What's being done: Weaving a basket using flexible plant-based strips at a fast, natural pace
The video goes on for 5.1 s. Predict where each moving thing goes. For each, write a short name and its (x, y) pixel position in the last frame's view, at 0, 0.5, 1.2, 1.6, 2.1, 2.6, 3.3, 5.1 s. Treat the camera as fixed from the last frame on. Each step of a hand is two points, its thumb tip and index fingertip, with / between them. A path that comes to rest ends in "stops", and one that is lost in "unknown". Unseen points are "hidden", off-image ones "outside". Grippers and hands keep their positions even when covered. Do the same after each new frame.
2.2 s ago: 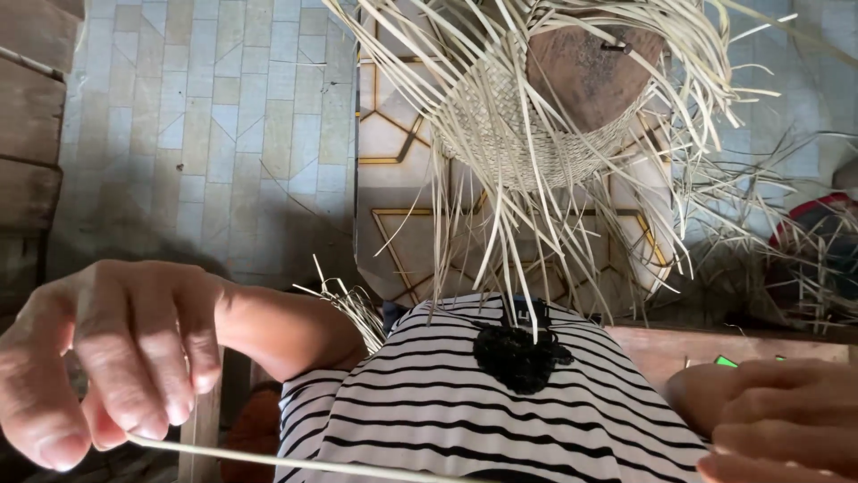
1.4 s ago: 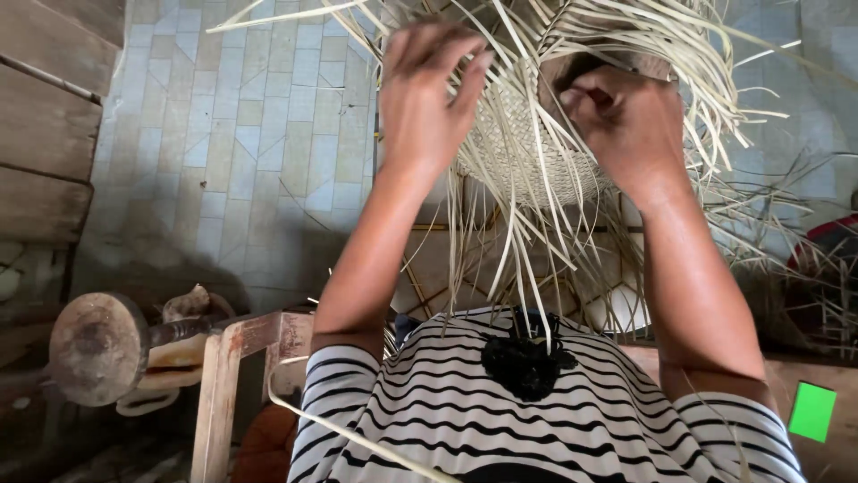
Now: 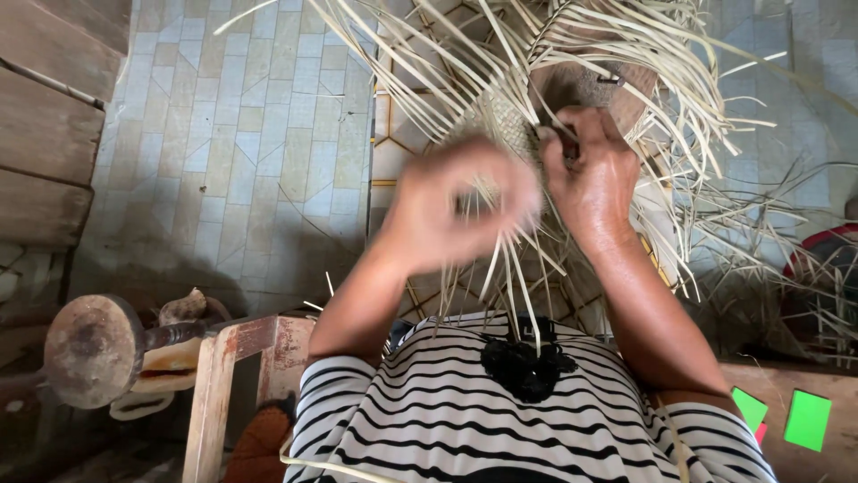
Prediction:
partly woven straw basket: (550, 110) (540, 119) (563, 120) (560, 117) (563, 118) (568, 112) (552, 118) (544, 128)
long pale plant strip: (369, 476) (367, 468) (459, 152) (491, 358) (491, 379) (523, 369) (381, 410) (787, 196)
left hand: (516, 195)/(524, 194) (479, 466)/(508, 464) (573, 144)/(602, 117) (590, 419)/(627, 427) (596, 296)/(627, 294) (647, 426)/(684, 440) (600, 332)/(644, 341) (654, 171)/(657, 186)
right hand: (553, 129)/(563, 119) (542, 137)/(555, 129) (565, 132)/(548, 146) (567, 153)/(550, 144) (558, 146)/(548, 150) (554, 147)/(546, 143) (550, 155)/(543, 151) outside

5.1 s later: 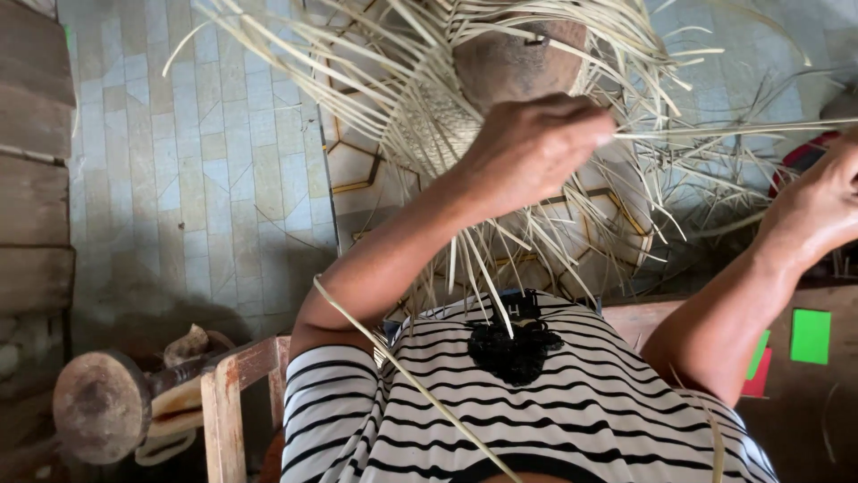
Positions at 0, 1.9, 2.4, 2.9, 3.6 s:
long pale plant strip: (731, 129) (514, 156) (480, 179) (401, 204) (361, 243)
long pale plant strip: (422, 389) (422, 389) (422, 389) (422, 389) (395, 330)
left hand: (586, 131)/(589, 147) (317, 267)/(329, 281) (172, 275)/(202, 291) (218, 281)/(235, 287) (277, 289)/(283, 292)
right hand: outside/(827, 181) (773, 61)/(755, 23) unknown

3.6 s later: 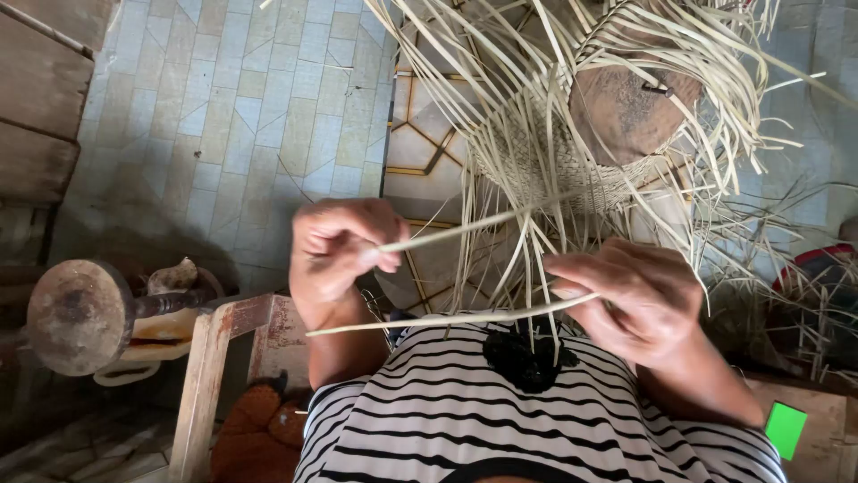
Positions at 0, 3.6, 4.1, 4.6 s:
long pale plant strip: (483, 223) (674, 96) (446, 55) (532, 96)
left hand: (382, 245)/(388, 250) (565, 165)/(585, 164) (235, 149)/(254, 148) (390, 135)/(407, 120)
right hand: (559, 289)/(565, 267) (751, 56)/(725, 63) unknown

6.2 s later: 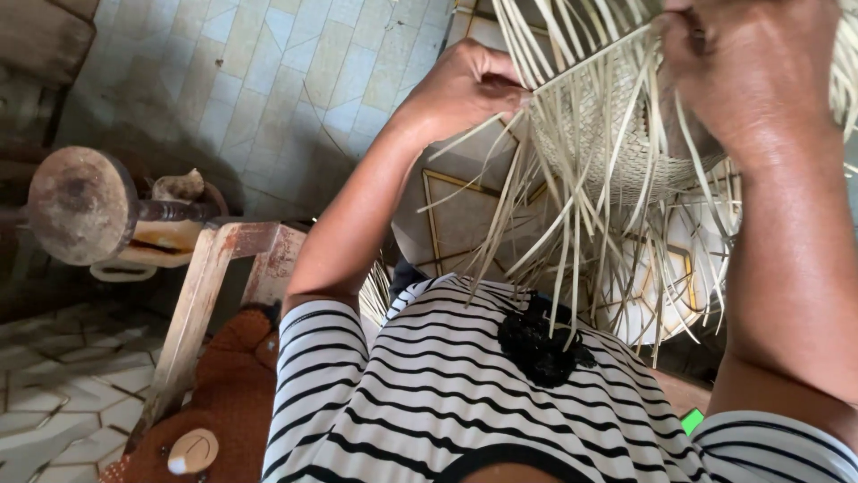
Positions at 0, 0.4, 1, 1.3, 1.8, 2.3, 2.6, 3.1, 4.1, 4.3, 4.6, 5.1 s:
partly woven straw basket: (623, 114) (623, 114) (623, 114) (623, 114) (623, 114) (623, 114) (658, 99) (673, 91) (651, 99) (660, 99) stops
long pale plant strip: (590, 59) (587, 59) (583, 62) (583, 63) (601, 55) (617, 36) (615, 44) (618, 44) (584, 61) (602, 53) (613, 39) (608, 52)
left hand: (529, 100)/(535, 100) (510, 99)/(535, 101) (514, 94)/(529, 96) (524, 95)/(529, 89) (532, 99)/(537, 76) (533, 98)/(533, 84) (531, 99)/(532, 88) (531, 100)/(533, 87) (529, 99)/(532, 84) (528, 100)/(531, 86) (525, 103)/(530, 84) (536, 97)/(543, 81)
right hand: (673, 15)/(669, 28) (681, 13)/(682, 24) (659, 22)/(646, 34) (663, 25)/(655, 27) (698, 19)/(660, 17) unknown

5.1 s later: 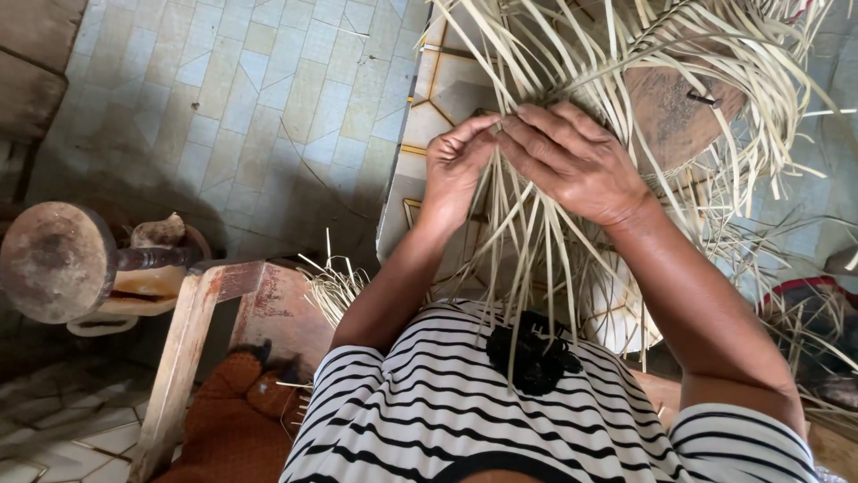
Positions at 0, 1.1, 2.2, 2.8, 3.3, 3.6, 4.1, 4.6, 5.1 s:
long pale plant strip: (563, 87) (570, 70) (574, 63) (580, 63) (585, 63) hidden hidden hidden hidden
left hand: (502, 130)/(508, 116) (502, 134)/(496, 116) (512, 113)/(513, 109) (515, 126)/(509, 109) (517, 114)/(516, 121) (520, 120)/(520, 105) (515, 114)/(511, 90) (527, 100)/(535, 95) (534, 97)/(530, 90)
right hand: (512, 149)/(504, 141) (500, 129)/(502, 118) (525, 133)/(525, 134) (517, 108)/(518, 83) (531, 123)/(525, 119) (511, 77)/(518, 64) (532, 110)/(527, 105) (553, 119)/(538, 108) (534, 71)/(537, 53)

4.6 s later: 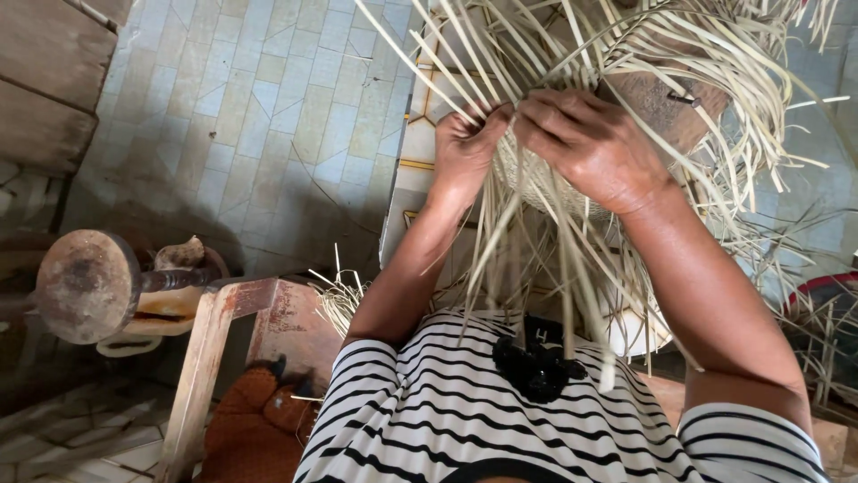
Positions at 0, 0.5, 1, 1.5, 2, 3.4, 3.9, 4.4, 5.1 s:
left hand: (509, 111)/(515, 106) (513, 108)/(508, 101) (517, 104)/(521, 96) (521, 107)/(516, 89) (522, 102)/(523, 93) (540, 98)/(536, 77) (539, 104)/(539, 87) (537, 99)/(534, 80) (536, 93)/(534, 79)
right hand: (534, 127)/(517, 118) (510, 84)/(512, 68) (542, 123)/(517, 115) (511, 76)/(516, 61) (555, 110)/(527, 107) (536, 58)/(534, 68) (542, 82)/(533, 84) (558, 91)/(546, 94) (550, 76)/(543, 87)

